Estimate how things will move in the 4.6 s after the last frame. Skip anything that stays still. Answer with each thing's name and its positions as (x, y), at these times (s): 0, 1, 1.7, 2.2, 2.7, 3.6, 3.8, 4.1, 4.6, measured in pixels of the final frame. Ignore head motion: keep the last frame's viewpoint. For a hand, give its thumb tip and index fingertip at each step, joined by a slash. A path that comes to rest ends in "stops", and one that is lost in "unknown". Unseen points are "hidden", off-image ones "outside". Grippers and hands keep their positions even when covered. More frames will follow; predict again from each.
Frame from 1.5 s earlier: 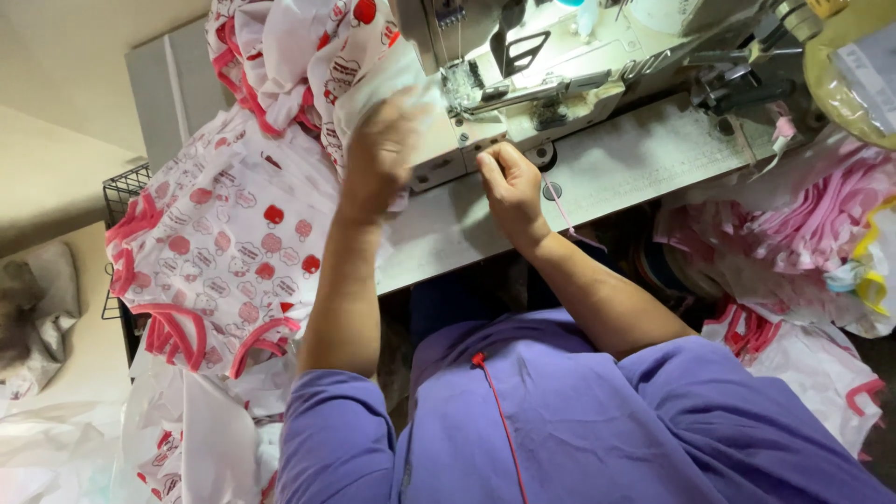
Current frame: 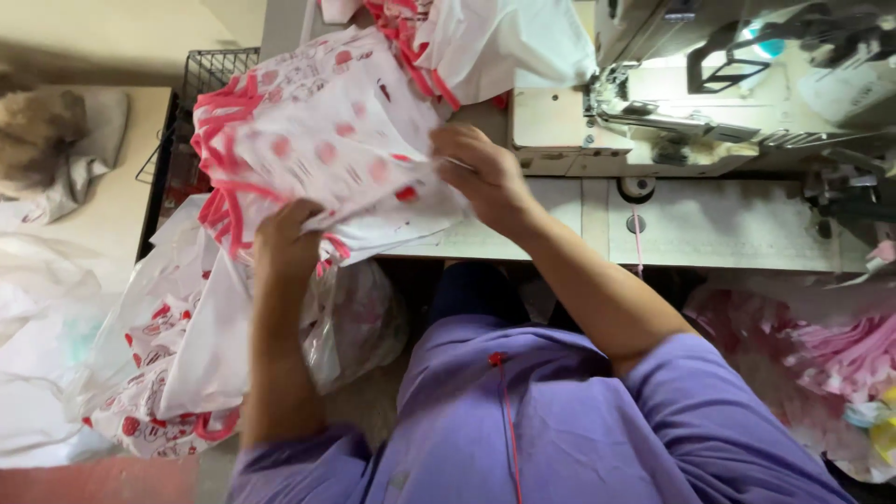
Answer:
white apple-print baby garment with pink trim: (336, 140) (534, 229) (536, 240) (514, 211) (558, 195) (558, 169) (557, 152) stops
left hand: (330, 232)/(331, 207) (574, 126)/(598, 123) (583, 124)/(611, 122) (613, 157)/(614, 108) (503, 226)/(510, 210) (497, 149)/(516, 136) (510, 123)/(532, 105) (513, 235)/(518, 230) (525, 208)/(542, 187)
right hand: (439, 168)/(433, 169) (602, 165)/(610, 157) (602, 165)/(588, 183) (605, 166)/(590, 175) (610, 194)/(624, 178) (604, 180)/(595, 194) (604, 165)/(596, 177) stops

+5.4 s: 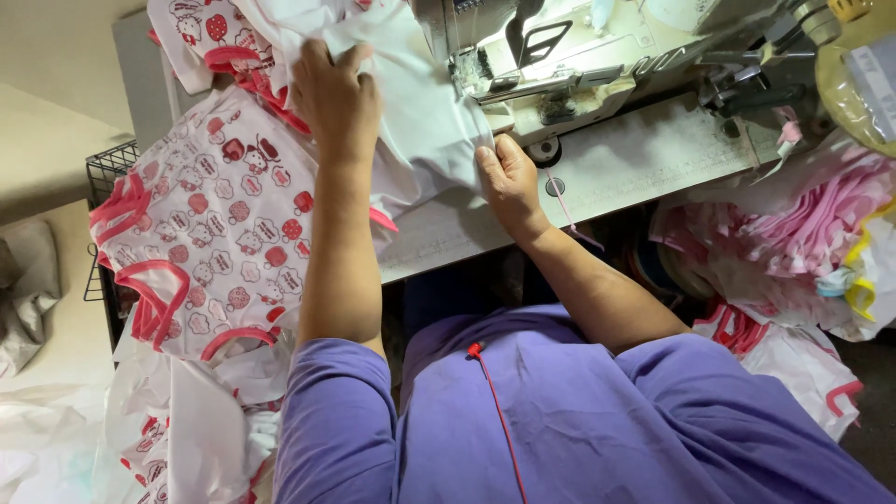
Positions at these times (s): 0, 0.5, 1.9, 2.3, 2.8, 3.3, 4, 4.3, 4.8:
white apple-print baby garment with pink trim: (413, 112) (380, 89) (346, 63) stops
white apple-print baby garment with pink trim: (217, 231) (217, 231) (193, 238) (378, 258) (418, 233) (434, 246) (426, 212) (443, 189) (435, 172)
left hand: (357, 70)/(365, 55) (464, 137)/(467, 108) (245, 321)/(234, 305) (282, 218)/(284, 198) (429, 122)/(440, 107) (456, 112)/(463, 112) (470, 147)/(454, 118) (435, 106)/(422, 64) (416, 70)/(403, 27)
right hand: (481, 149)/(492, 170) (484, 145)/(493, 174) (316, 240)/(313, 239) (452, 158)/(447, 146) (473, 148)/(478, 137) (475, 152)/(473, 168) (478, 147)/(471, 157) (476, 146)/(480, 164) (478, 143)/(484, 165)

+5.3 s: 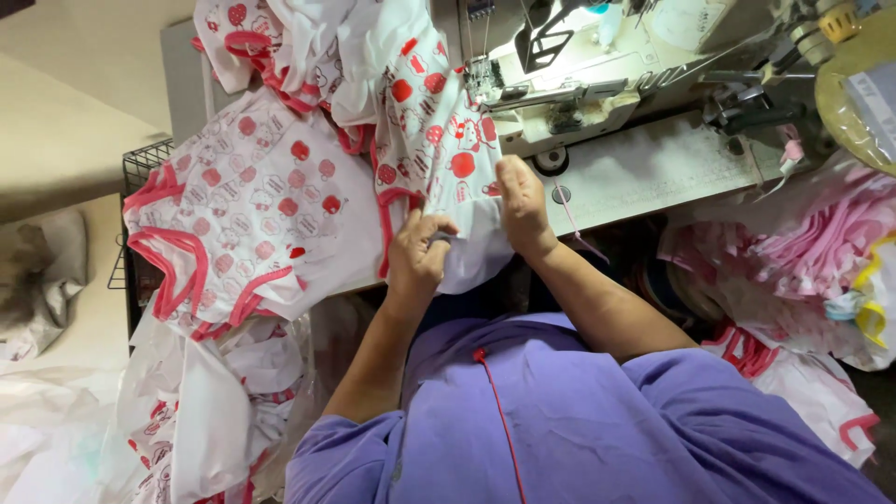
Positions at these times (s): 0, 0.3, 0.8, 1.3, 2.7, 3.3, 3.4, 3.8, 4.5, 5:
white apple-print baby garment with pink trim: (441, 161) (442, 162) (452, 150) (448, 144) (411, 111) (376, 67) stops
white apple-print baby garment with pink trim: (245, 210) (245, 210) (245, 210) (245, 210) (245, 210) (245, 210) (245, 210) (231, 212) (398, 228) (433, 228)
left hand: (446, 243)/(456, 232) (443, 237)/(457, 225) (433, 200)/(449, 187) (406, 151)/(425, 138) (366, 98)/(355, 72) (321, 131)/(322, 141) (351, 183)/(341, 181) (324, 209)/(316, 193) (376, 180)/(373, 144) (447, 140)/(465, 128)
right hand: (491, 164)/(483, 177) (493, 166)/(491, 179) (497, 155)/(496, 169) (498, 153)/(497, 165) (494, 177)/(494, 186) (474, 189)/(472, 192) (453, 194)/(452, 193) (326, 198)/(322, 188) (464, 153)/(460, 133) (490, 159)/(494, 148)

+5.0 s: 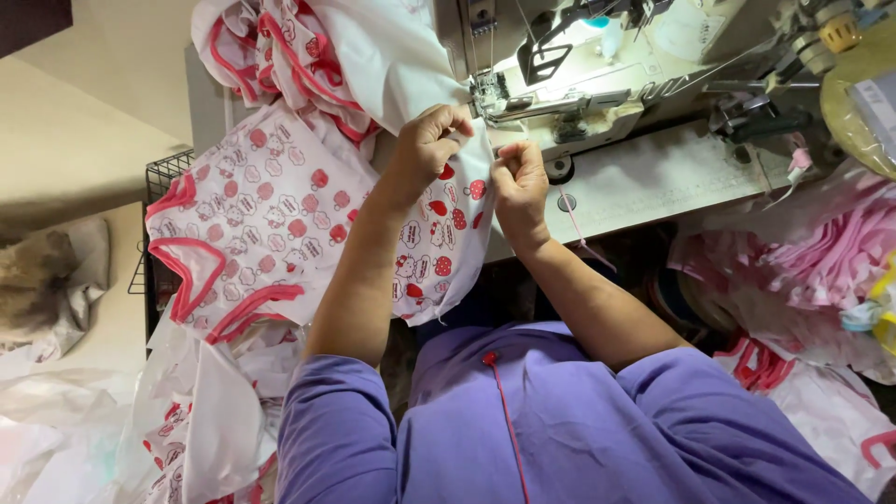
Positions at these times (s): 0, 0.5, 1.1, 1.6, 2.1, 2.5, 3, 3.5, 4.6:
white apple-print baby garment with pink trim: (441, 231) (444, 239) (443, 227) (452, 230) (458, 226) (458, 221) (452, 202) (456, 208) (442, 225)
left hand: (454, 146)/(471, 135) (484, 155)/(482, 134) (481, 154)/(470, 122) (408, 279)/(421, 252) (405, 292)/(421, 274) (401, 288)/(419, 275) (420, 234)/(393, 172) (398, 307)/(405, 257) (384, 301)/(386, 254)
right hand: (496, 165)/(501, 154) (500, 179)/(494, 192) (503, 159)/(496, 168) (510, 195)/(513, 167) (519, 188)/(522, 175) (505, 194)/(501, 207) (500, 174)/(497, 176) (521, 222)/(525, 193) (581, 327)/(578, 328)

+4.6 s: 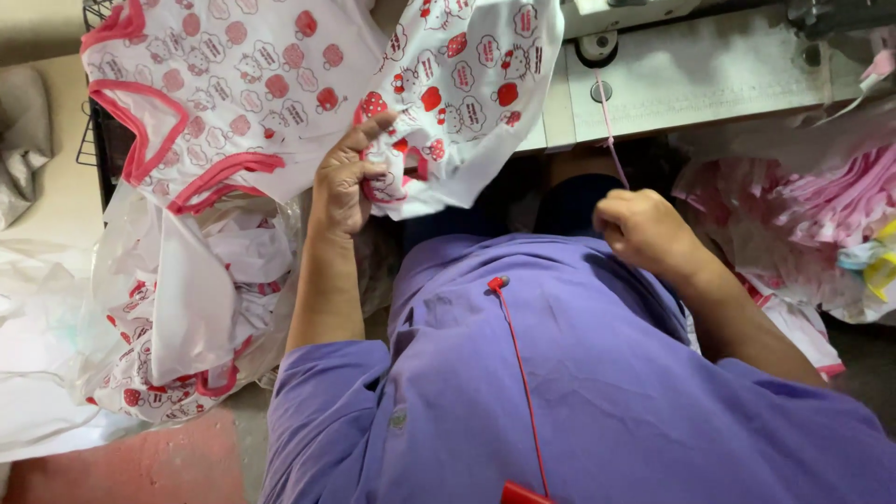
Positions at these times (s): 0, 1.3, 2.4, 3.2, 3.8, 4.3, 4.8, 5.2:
white apple-print baby garment with pink trim: (455, 98) (491, 45) outside (514, 10) (509, 29) (515, 40) (506, 28) outside
left hand: (384, 172)/(390, 116) (434, 96)/(420, 5) (460, 96)/(474, 64) (451, 137)/(472, 121) (462, 104)/(461, 14) (461, 122)/(474, 52) (443, 75)/(468, 12) outside
right hand: (598, 228)/(596, 227) (569, 47)/(567, 36) (551, 28)/(560, 18) (550, 33)/(540, 42) (554, 48)/(546, 40) (575, 43)/(567, 37) (548, 36)/(542, 47) (544, 21)/(544, 42)

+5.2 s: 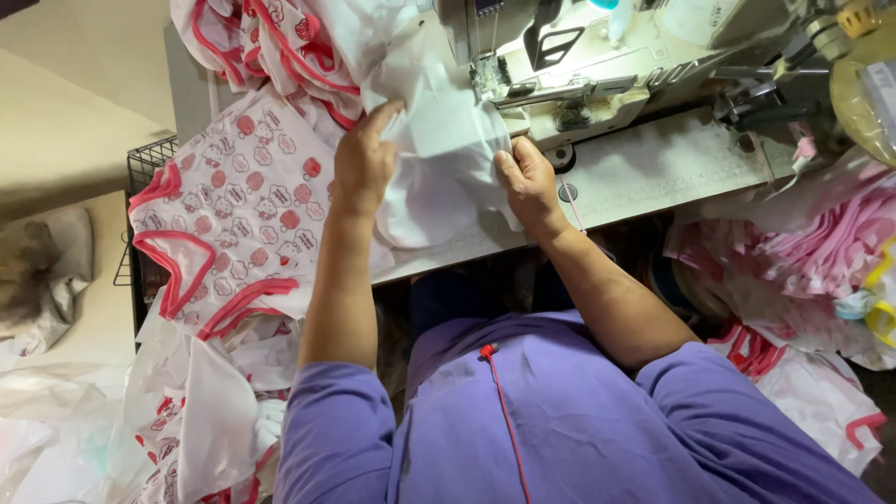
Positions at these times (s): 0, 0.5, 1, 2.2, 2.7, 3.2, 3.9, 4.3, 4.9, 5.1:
white apple-print baby garment with pink trim: (434, 147) (400, 105) (393, 37) stops
white apple-print baby garment with pink trim: (241, 210) (241, 210) (241, 210) (237, 201) (418, 233) (457, 232) (451, 236) (431, 220) (462, 192) (451, 184)
left hand: (378, 142)/(399, 101) (495, 160)/(501, 127) (421, 195)/(430, 201) (255, 269)/(259, 266) (375, 172)/(380, 140) (461, 131)/(474, 116) (480, 145)/(489, 125) (509, 147)/(489, 101) (401, 211)/(412, 200) (386, 183)/(398, 168)
right hand: (501, 151)/(504, 166) (499, 148)/(512, 171) (508, 180)/(505, 188) (330, 210)/(325, 203) (472, 147)/(472, 133) (508, 144)/(515, 137) (499, 172)/(496, 190) (511, 162)/(504, 177) (502, 155)/(498, 168) (503, 156)/(501, 167)

